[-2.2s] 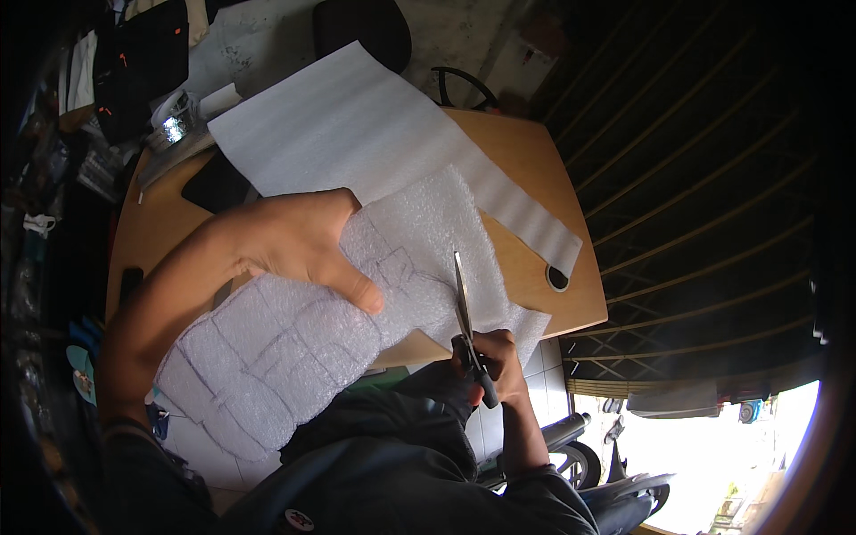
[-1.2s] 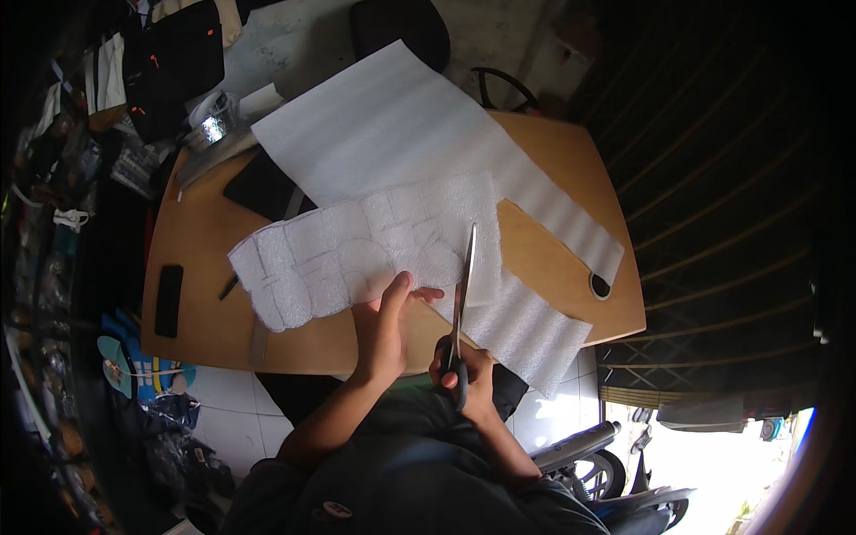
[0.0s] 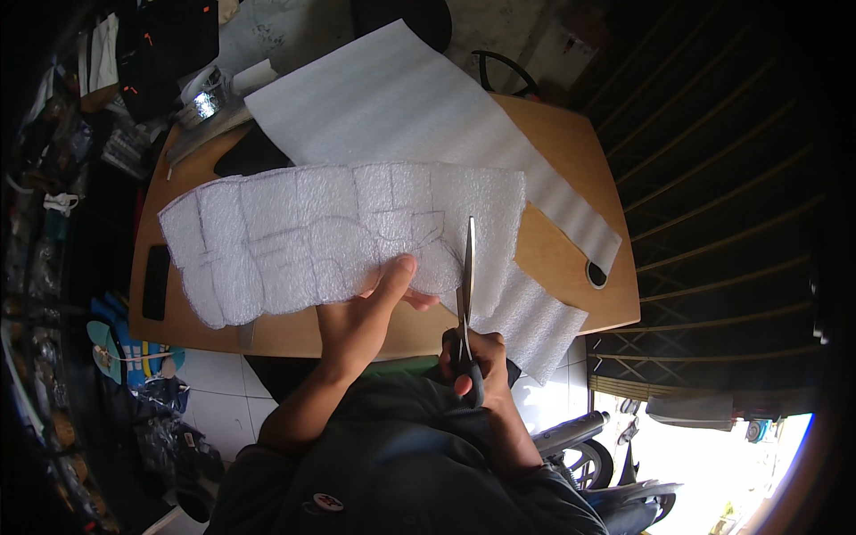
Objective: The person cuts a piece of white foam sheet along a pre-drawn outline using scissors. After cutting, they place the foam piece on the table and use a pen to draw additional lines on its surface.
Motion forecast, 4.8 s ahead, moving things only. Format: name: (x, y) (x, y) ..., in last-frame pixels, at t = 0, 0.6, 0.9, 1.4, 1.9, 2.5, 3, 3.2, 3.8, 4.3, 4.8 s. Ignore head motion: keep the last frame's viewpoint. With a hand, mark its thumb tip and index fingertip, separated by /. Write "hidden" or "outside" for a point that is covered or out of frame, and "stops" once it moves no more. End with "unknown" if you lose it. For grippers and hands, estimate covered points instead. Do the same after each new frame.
white foam piece with drawn lines: (321, 241) (315, 222) (321, 213) (327, 208) (338, 212) (348, 228) (349, 238) (353, 249) (357, 258) (358, 255) (374, 275)
black-handled scissors: (464, 325) (473, 329) (475, 329) (478, 327) (479, 325) (491, 325) (491, 324) (497, 318) (501, 316) (502, 310) (509, 305)
left hand: (405, 266)/(398, 248) (408, 269)/(397, 245) (416, 264)/(412, 254) (424, 272)/(420, 261) (433, 280)/(428, 264) (449, 291)/(443, 277) (454, 292)/(452, 283) (462, 302)/(456, 279) (468, 307)/(466, 288) (466, 306)/(460, 295) (476, 318)/(470, 299)
right hand: (458, 391)/(452, 363) (473, 395)/(470, 365) (473, 392)/(474, 364) (468, 391)/(479, 360) (477, 392)/(475, 362) (477, 397)/(481, 353) (485, 392)/(482, 353) (479, 394)/(482, 352) (482, 397)/(481, 353) (474, 400)/(482, 354) (481, 397)/(462, 339)

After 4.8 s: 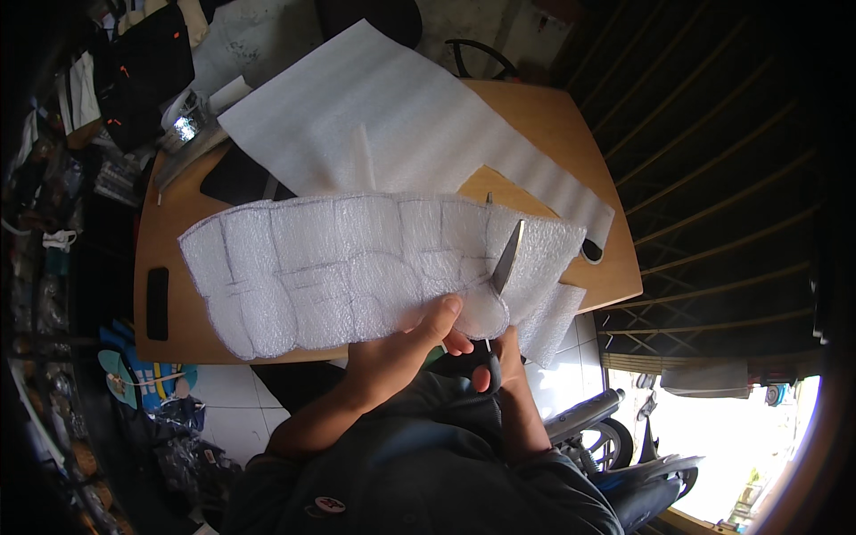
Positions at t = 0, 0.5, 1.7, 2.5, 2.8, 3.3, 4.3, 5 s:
white foam piece with drawn lines: (348, 272) (348, 285) (336, 284) (311, 240) (355, 252) (369, 220) (344, 171) (341, 168)
black-handled scissors: (496, 289) (492, 285) (487, 287) (460, 269) (453, 249) (443, 264) (420, 332) (418, 326)
left hand: (454, 305)/(449, 287) (456, 305)/(463, 320) (439, 314)/(428, 291) (351, 255)/(364, 260) (392, 293)/(401, 297) (386, 286)/(388, 278) (375, 272)/(374, 266) (378, 270)/(374, 267)
right hand: (473, 386)/(454, 328) (459, 387)/(450, 315) (442, 360)/(455, 337) (473, 292)/(465, 314) (439, 280)/(442, 295) (410, 289)/(412, 293) (413, 415)/(423, 367) (419, 408)/(428, 366)

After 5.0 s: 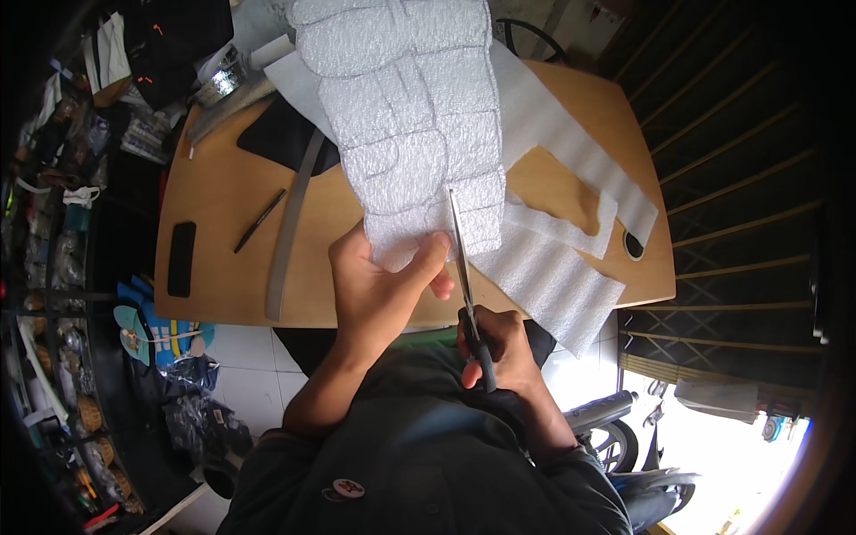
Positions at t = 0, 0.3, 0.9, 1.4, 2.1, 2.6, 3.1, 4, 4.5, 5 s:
white foam piece with drawn lines: (412, 123) (406, 125) (406, 132) (358, 204) (384, 265) (381, 257) (382, 256) (378, 214) (417, 222) (376, 175)
black-handled scissors: (468, 301) (467, 300) (469, 299) (481, 291) (502, 274) (504, 271) (507, 267) (527, 254) (495, 268) (486, 297)
left hand: (442, 236)/(438, 233) (440, 237)/(435, 235) (446, 243)/(440, 241) (454, 265)/(431, 234) (479, 292)/(471, 281) (477, 287)/(469, 277) (473, 279)/(460, 273) (436, 279)/(427, 253) (422, 288)/(421, 248) (406, 260)/(392, 225)
right hand: (464, 388)/(470, 344) (462, 386)/(469, 344) (462, 387)/(466, 338) (474, 387)/(466, 328) (464, 378)/(467, 299) (458, 368)/(462, 303) (455, 361)/(465, 306) (515, 294)/(493, 296) (455, 302)/(467, 310) (468, 378)/(465, 335)

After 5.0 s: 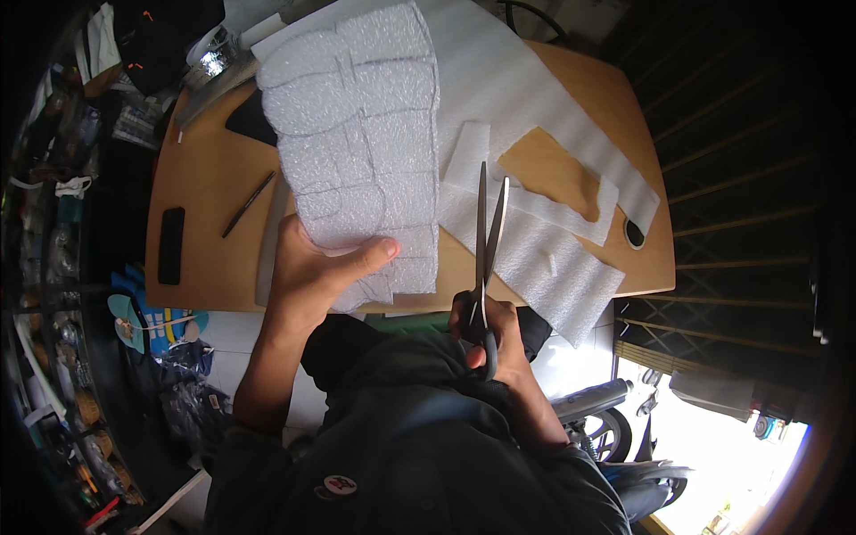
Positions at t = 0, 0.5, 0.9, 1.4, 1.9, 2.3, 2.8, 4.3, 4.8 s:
white foam piece with drawn lines: (364, 154) (372, 153) (361, 142) (370, 144) (384, 148) (397, 146) (405, 155) (413, 164) (407, 163)
black-handled scissors: (481, 284) (472, 300) (463, 298) (469, 293) (476, 290) (482, 286) (490, 270) (494, 263) (488, 260)
left hand: (396, 245)/(382, 208) (410, 254)/(388, 199) (407, 233)/(388, 206) (411, 240)/(388, 192) (423, 250)/(401, 193) (430, 250)/(410, 191) (445, 241)/(430, 207) (452, 258)/(436, 223) (446, 257)/(431, 222)
right hand: (461, 369)/(459, 322) (448, 392)/(454, 334) (446, 384)/(459, 336) (455, 378)/(462, 340) (458, 381)/(464, 338) (454, 376)/(472, 333) (455, 370)/(463, 327) (452, 349)/(477, 315) (446, 340)/(478, 313)

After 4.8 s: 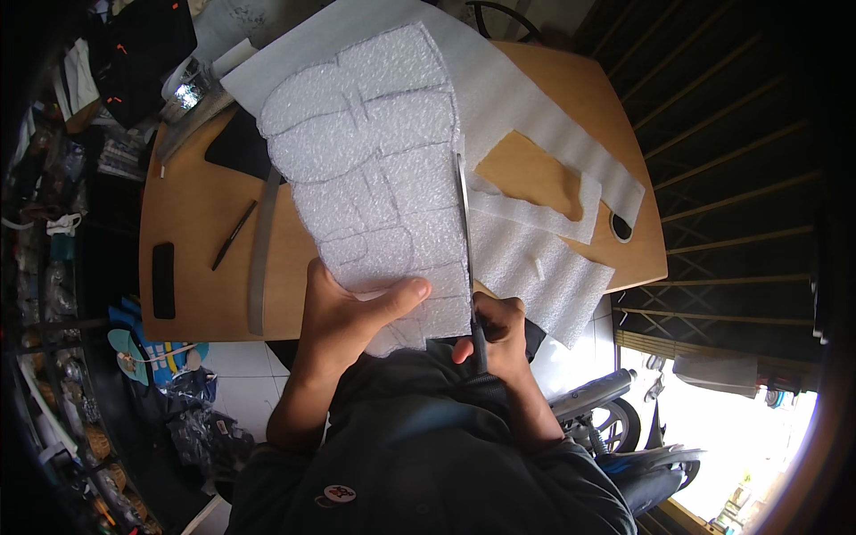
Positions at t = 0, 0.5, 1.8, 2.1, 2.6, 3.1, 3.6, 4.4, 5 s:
white foam piece with drawn lines: (377, 190) (373, 194) (409, 215) (419, 218) (407, 217) (369, 251) (375, 264) (384, 278) (368, 278)
black-handled scissors: (471, 274) (463, 266) (485, 269) (495, 251) (487, 256) (522, 257) (532, 244) (537, 203) (539, 206)
small white foam scrap: (539, 269) (539, 269) (539, 269) (539, 269) (539, 269) (539, 269) (539, 269) (539, 269) (518, 259)
left hand: (423, 282)/(407, 246) (411, 276)/(396, 239) (432, 306)/(422, 265) (444, 317)/(429, 265) (437, 307)/(422, 265) (374, 278)/(375, 258) (386, 325)/(367, 282) (357, 314)/(351, 235) (449, 237)/(460, 224)
right hand: (435, 357)/(466, 327) (436, 334)/(462, 324) (440, 338)/(460, 323) (440, 325)/(454, 316) (447, 307)/(461, 303) (503, 279)/(503, 300) (524, 273)/(545, 275) (545, 240)/(556, 222) (508, 257)/(511, 246)

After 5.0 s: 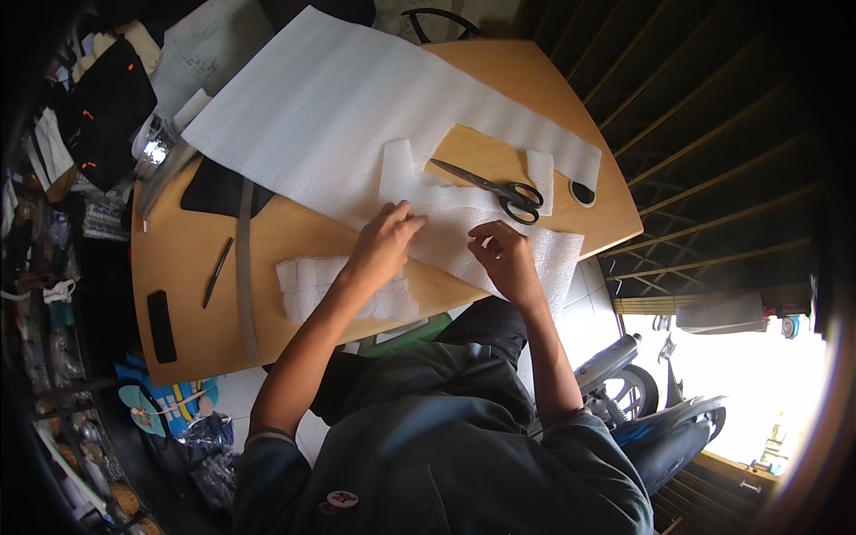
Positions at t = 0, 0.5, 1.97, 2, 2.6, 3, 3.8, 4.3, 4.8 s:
black pen: (217, 273) (217, 273) (216, 271) (212, 268) (421, 359) (491, 294) (432, 308) stops
small white foam scrap: (479, 242) (429, 234) (186, 270) stops
left hand: (415, 237)/(422, 222) (419, 228)/(421, 227) (216, 281)/(214, 272) (216, 284)/(214, 275) (410, 380)/(402, 368) (354, 329)/(355, 319) (374, 308)/(377, 292) (373, 308)/(380, 288) (374, 307)/(370, 287)
right hand: (474, 244)/(475, 233) (434, 233)/(432, 228) (403, 300)/(425, 265) (399, 304)/(422, 265) (408, 350)/(395, 358) (508, 272)/(482, 289) (419, 287)/(417, 302) (414, 289)/(415, 304) (420, 292)/(420, 306)

